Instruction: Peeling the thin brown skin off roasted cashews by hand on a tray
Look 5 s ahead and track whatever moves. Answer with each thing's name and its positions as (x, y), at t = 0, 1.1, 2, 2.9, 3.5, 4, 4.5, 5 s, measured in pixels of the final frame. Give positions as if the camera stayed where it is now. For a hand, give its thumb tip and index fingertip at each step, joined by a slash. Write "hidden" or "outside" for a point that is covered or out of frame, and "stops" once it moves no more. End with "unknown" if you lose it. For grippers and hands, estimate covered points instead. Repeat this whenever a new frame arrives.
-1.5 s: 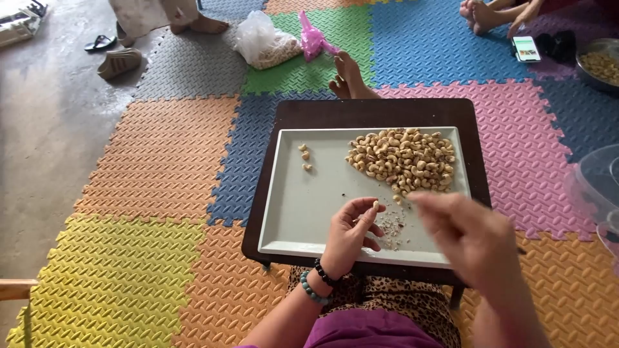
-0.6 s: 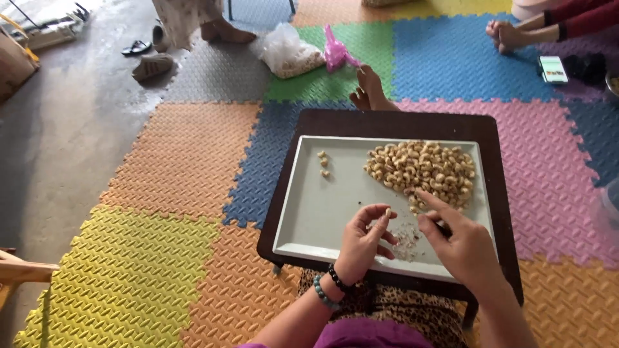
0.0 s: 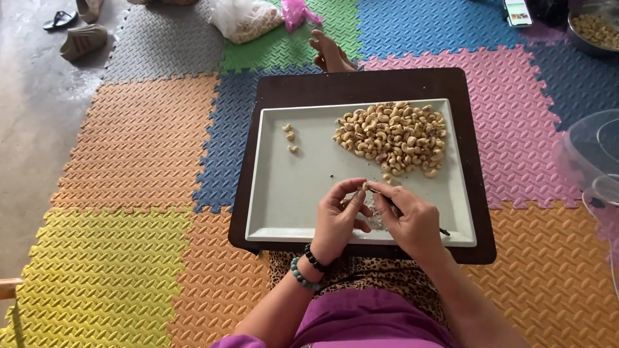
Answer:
small black peeling knife: (397, 209) (397, 205) (441, 202) (422, 209) (405, 214) (456, 236) (403, 213) (402, 212)
cashew nut: (365, 186) (368, 189) hidden (309, 143) stops
cashew nut: hidden hidden hidden (383, 188) (377, 197) stops
left hand: (360, 191)/(362, 181) (361, 193)/(366, 184) (312, 152)/(317, 142) (378, 190)/(381, 180) (370, 206)/(369, 192) (370, 204)/(368, 193) (372, 205)/(369, 189) (375, 206)/(371, 192)
right hand: (375, 196)/(370, 183) (374, 191)/(371, 185) (428, 189)/(421, 183) (398, 200)/(399, 185) (381, 206)/(379, 193) stops

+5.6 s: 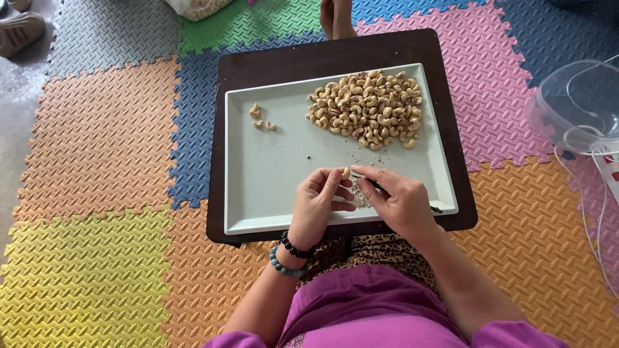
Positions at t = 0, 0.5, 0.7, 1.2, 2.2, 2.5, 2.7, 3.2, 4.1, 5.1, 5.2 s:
small black peeling knife: (377, 187) (397, 183) (395, 180) (384, 182) (376, 189) (427, 206) (382, 181) (381, 185) (379, 192) (393, 184) (394, 184)
cashew nut: (346, 173) (282, 141) (258, 129) stops
left hand: (337, 169)/(347, 173) (279, 123)/(279, 114) (325, 125)/(325, 117) (338, 163)/(348, 155) (345, 180)/(344, 169) (346, 181)/(345, 169) (346, 178)/(346, 168) (348, 184)/(344, 174) (349, 189)/(342, 170) (280, 140)/(278, 125) (283, 138)/(282, 125)
right hand: (359, 179)/(355, 167) (383, 175)/(379, 165) (382, 175)/(379, 165) (366, 177)/(363, 166) (350, 180)/(347, 171) (359, 176)/(353, 170) (361, 172)/(359, 164) (362, 177)/(358, 168) (356, 183)/(352, 173) (375, 175)/(372, 171) (377, 174)/(374, 171)

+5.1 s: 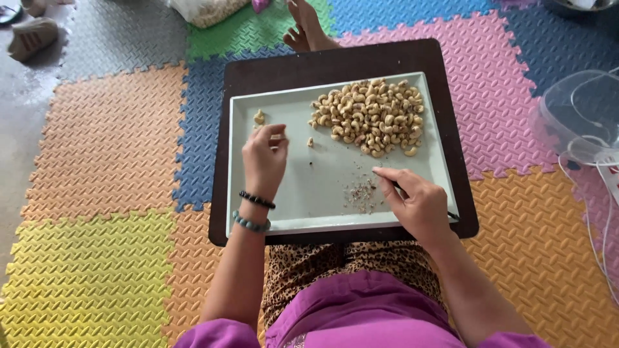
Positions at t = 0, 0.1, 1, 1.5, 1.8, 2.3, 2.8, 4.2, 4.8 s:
small black peeling knife: (398, 187) (398, 186) (386, 198) (385, 197) (390, 192) (423, 184) (389, 201) (433, 216) (382, 198)
cashew nut: (310, 142) (310, 142) (361, 186) (354, 184) (359, 179) (358, 183) (357, 186) (351, 185) (350, 185)
left hand: (285, 141)/(284, 126) (288, 139)/(287, 126) (357, 191)/(359, 181) (350, 191)/(354, 173) (340, 184)/(348, 167) (368, 180)/(370, 176) (357, 193)/(357, 174) (348, 189)/(349, 178) (350, 192)/(349, 176)
right hand: (380, 177)/(377, 173) (382, 177)/(379, 173) (367, 191)/(364, 178) (362, 190)/(358, 178) (371, 184)/(366, 174) (407, 175)/(402, 162) (363, 191)/(361, 179) (359, 191)/(354, 181) (356, 191)/(352, 179)

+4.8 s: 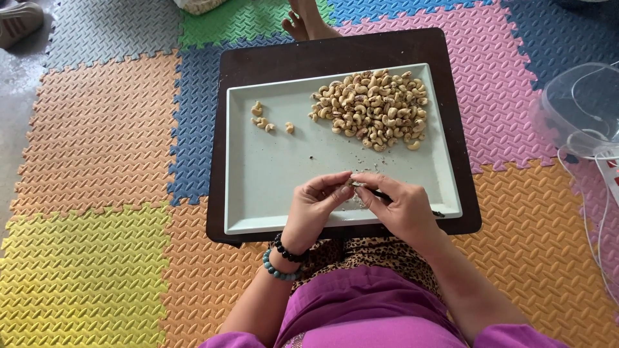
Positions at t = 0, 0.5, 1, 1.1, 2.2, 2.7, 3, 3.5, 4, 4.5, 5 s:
small black peeling knife: (382, 196) (435, 214) (436, 216) (437, 215) (388, 189) (377, 192) (375, 193) (375, 190) (373, 192) (375, 192) (378, 192)
cashew nut: (349, 183) (353, 181) (351, 181) (352, 180) (282, 123) stops
left hand: (349, 189)/(348, 174) (347, 185)/(348, 176) (345, 185)/(348, 176) (346, 185)/(348, 176) (353, 179)/(348, 159) (344, 186)/(343, 169) (341, 182)/(340, 167) (336, 179)/(340, 170) (344, 184)/(342, 170) stops
right hand: (356, 189)/(352, 177) (364, 186)/(356, 177) (361, 188)/(356, 179) (364, 186)/(359, 176) (368, 180)/(364, 168) (356, 185)/(352, 172) (353, 186)/(349, 175) (353, 183)/(351, 172) (352, 185)/(349, 172) (351, 184)/(348, 170) (357, 181)/(352, 173)

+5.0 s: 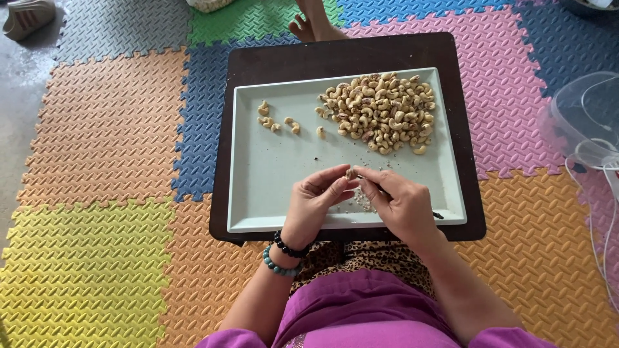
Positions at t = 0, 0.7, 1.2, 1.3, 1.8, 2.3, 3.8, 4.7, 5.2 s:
small black peeling knife: (383, 191) (381, 191) (436, 210) (435, 213) (379, 190) (377, 193) (380, 189) (378, 196) (441, 214)
left hand: (346, 180)/(348, 167) (346, 181)/(347, 168) (347, 182)/(346, 169) (347, 182)/(346, 168) (348, 183)/(345, 168) (353, 187)/(347, 171) (355, 187)/(344, 174) (354, 191)/(347, 175) (361, 193)/(353, 178)

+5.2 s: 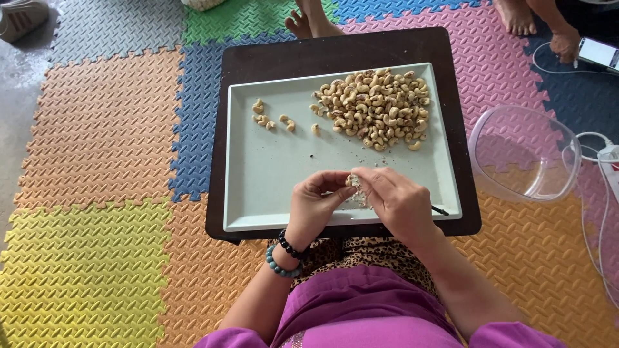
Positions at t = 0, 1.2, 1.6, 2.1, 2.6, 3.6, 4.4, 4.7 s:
small black peeling knife: (436, 210) hidden (527, 226) (503, 166) (469, 82) (411, 180) (377, 192) (373, 190)
clear plastic container: (524, 154) (524, 154) (513, 150) (456, 41) (418, 9) stops
cashew nut: (352, 181) (342, 181) (337, 178) (339, 165) (321, 148) (291, 120) stops
cashew nut: (315, 129) (315, 129) (315, 129) (315, 129) (315, 129) hidden (349, 177) (347, 175)
left hand: (357, 190)/(349, 175) (352, 191)/(345, 175) (351, 191)/(344, 177) (353, 192)/(349, 177) (337, 174)/(340, 170) (348, 152)/(349, 138) (346, 184)/(346, 167) (347, 184)/(346, 166)
right hand: (362, 181)/(355, 171) (594, 159)/(604, 168) (542, 197)/(554, 192) (481, 106)/(489, 106) (464, 86)/(474, 53) (391, 178)/(389, 166) (354, 187)/(351, 168) (354, 183)/(351, 171)

